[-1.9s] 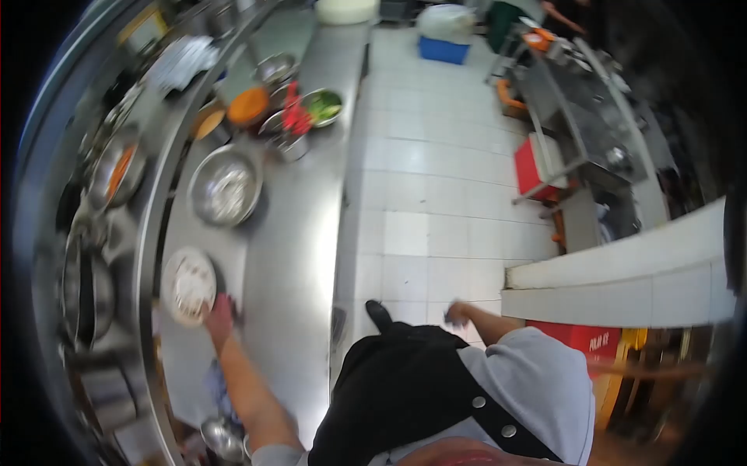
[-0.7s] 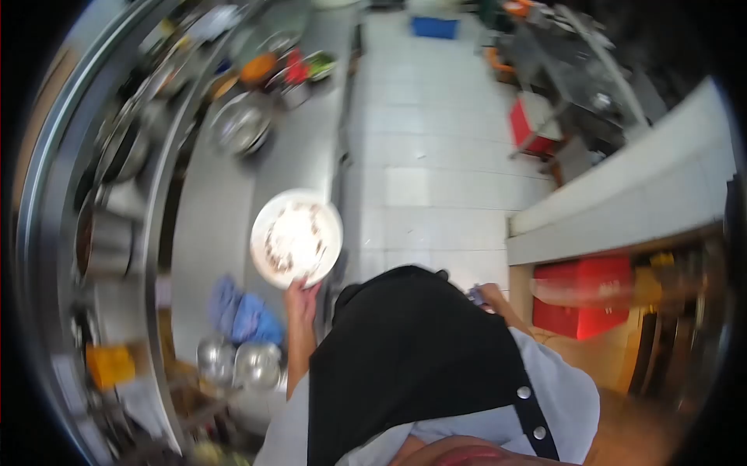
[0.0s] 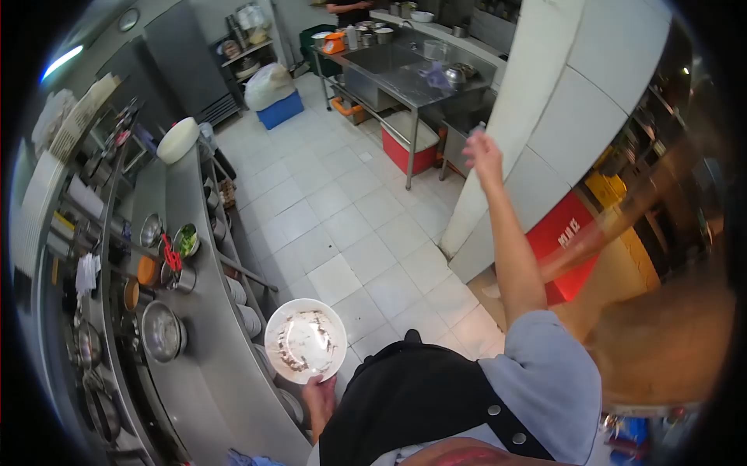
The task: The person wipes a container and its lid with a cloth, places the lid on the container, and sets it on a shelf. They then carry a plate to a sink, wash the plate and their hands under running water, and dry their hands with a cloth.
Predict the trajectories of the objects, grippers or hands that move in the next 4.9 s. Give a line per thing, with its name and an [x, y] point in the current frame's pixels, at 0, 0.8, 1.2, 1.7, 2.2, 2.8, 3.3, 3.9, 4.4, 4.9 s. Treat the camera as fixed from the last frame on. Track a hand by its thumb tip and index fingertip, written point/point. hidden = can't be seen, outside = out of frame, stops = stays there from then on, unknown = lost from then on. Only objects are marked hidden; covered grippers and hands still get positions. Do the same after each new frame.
dirty white plate: [306, 340] [340, 349] [141, 355] hidden [283, 450] [328, 409] [316, 421] [244, 456] outside outside
small purple-grey cloth: [437, 77] [315, 102] hidden hidden hidden hidden hidden hidden hidden hidden
clear plastic strip curtain: [630, 245] [544, 332] [332, 279] hidden outside hidden hidden hidden hidden hidden
left hand: [318, 374]/[314, 364] [303, 363]/[312, 357] [150, 332]/[164, 341] [44, 258]/[48, 269] [242, 423]/[262, 418] [300, 423]/[318, 412] [297, 410]/[311, 407] [229, 427]/[248, 427] [237, 447]/[256, 449] [182, 440]/[199, 451]
right hand: [469, 145]/[471, 141] [449, 424]/[473, 416] unknown

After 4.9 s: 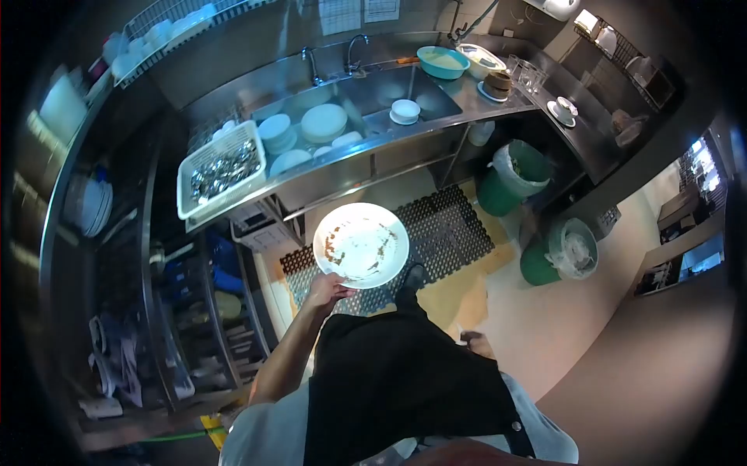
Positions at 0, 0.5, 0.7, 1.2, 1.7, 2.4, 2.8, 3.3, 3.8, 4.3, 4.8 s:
dirty white plate: [361, 245] [342, 234] [338, 251] [346, 269] [342, 229] [335, 268] stops
left hand: [341, 275]/[348, 273] [336, 256]/[341, 253] [330, 261]/[336, 259] [344, 393]/[342, 389] [456, 392]/[457, 396] [421, 384]/[417, 387] [415, 392]/[414, 395] [441, 403]/[442, 404] [447, 409]/[442, 413] [432, 411]/[433, 416] [356, 247]/[353, 246]
right hand: [463, 333]/[460, 330] [379, 232]/[375, 229] [376, 246]/[371, 240] [369, 261]/[368, 260] [359, 246]/[357, 247] [316, 209]/[313, 211] [319, 210]/[315, 213] [317, 217]/[315, 215] [306, 214]/[302, 216] [312, 218]/[312, 222] [311, 223]/[310, 227]

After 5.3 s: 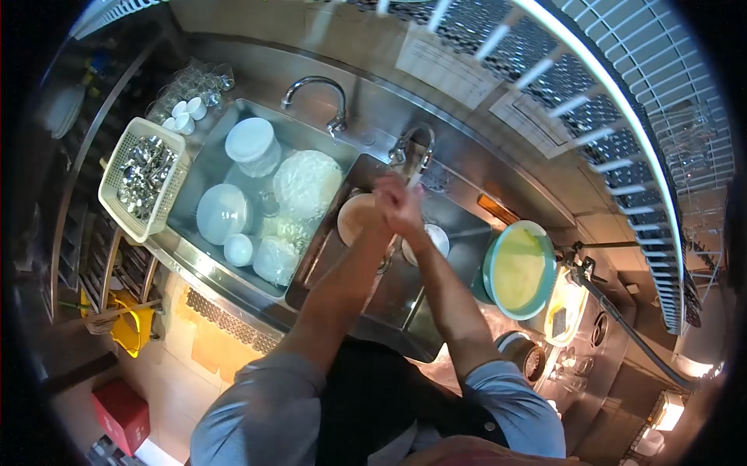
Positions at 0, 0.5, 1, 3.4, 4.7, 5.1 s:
grey-blue towel: [45, 259] [45, 259] [45, 259] [45, 259] [36, 236] [67, 350]
left hand: [400, 178]/[414, 180] [422, 214]/[417, 205] [386, 211]/[395, 207] [256, 442]/[256, 440] [197, 440]/[202, 438] unknown
right hand: [380, 192]/[378, 188] [380, 170]/[372, 177] [375, 231]/[381, 222] [242, 335]/[250, 326] [31, 263]/[31, 253] unknown

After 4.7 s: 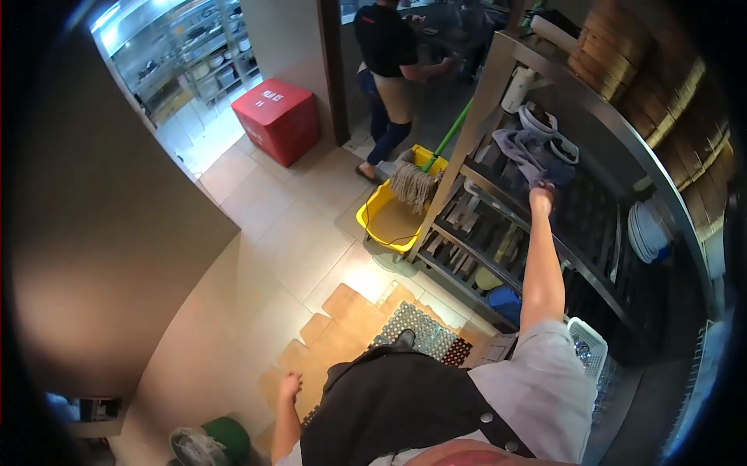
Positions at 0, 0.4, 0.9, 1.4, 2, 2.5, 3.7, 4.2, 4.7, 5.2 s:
grey-blue towel: [532, 156] [411, 353] [310, 403] [225, 431] [258, 380] [253, 344] [199, 441] [271, 351] [263, 333] [250, 408]
left hand: [299, 369]/[298, 369] [356, 358]/[353, 318] [304, 387]/[318, 380] [192, 415]/[206, 384] [211, 337]/[217, 312] [270, 386]/[281, 377] [112, 456]/[113, 453] [278, 353]/[267, 332] [239, 346]/[252, 339] outside
right hand: [536, 180]/[543, 181] [368, 343]/[362, 343] [332, 366]/[337, 359] [286, 413]/[278, 396] [157, 300]/[168, 310] [261, 341]/[259, 331] [203, 434]/[194, 420] [225, 421]/[219, 414] [195, 397]/[182, 370] [209, 423]/[206, 405]

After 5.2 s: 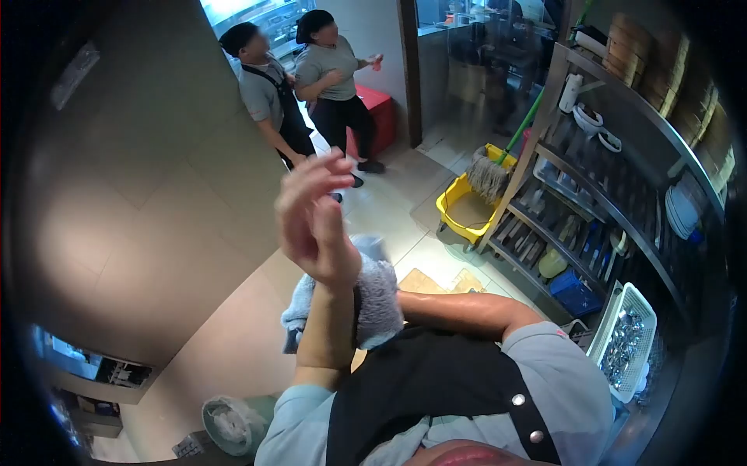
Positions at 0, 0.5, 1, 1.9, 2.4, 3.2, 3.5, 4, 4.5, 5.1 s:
grey-blue towel: [368, 297] [413, 231] [444, 271] [599, 146] [599, 146] [599, 146] [599, 146] hidden hidden hidden
clear plastic strip curtain: [290, 50] [290, 50] [290, 50] [290, 50] [290, 50] [290, 50] [290, 50] [290, 50] [290, 50] [242, 67]
left hand: [343, 191]/[330, 166] [374, 266]/[397, 256] [459, 267]/[457, 252] [377, 301]/[372, 304] [336, 222]/[335, 225] [313, 199]/[314, 205] [302, 153]/[304, 159] [284, 94]/[283, 96] [264, 85]/[263, 88] [237, 64]/[231, 65]
right hand: [335, 285]/[336, 269] [381, 251]/[381, 240] [460, 237]/[453, 238] [581, 126]/[590, 123] [422, 184]/[424, 187] [371, 117]/[373, 120] [341, 112]/[343, 114] [380, 114]/[382, 113] [312, 75]/[313, 77] [279, 66]/[280, 63]

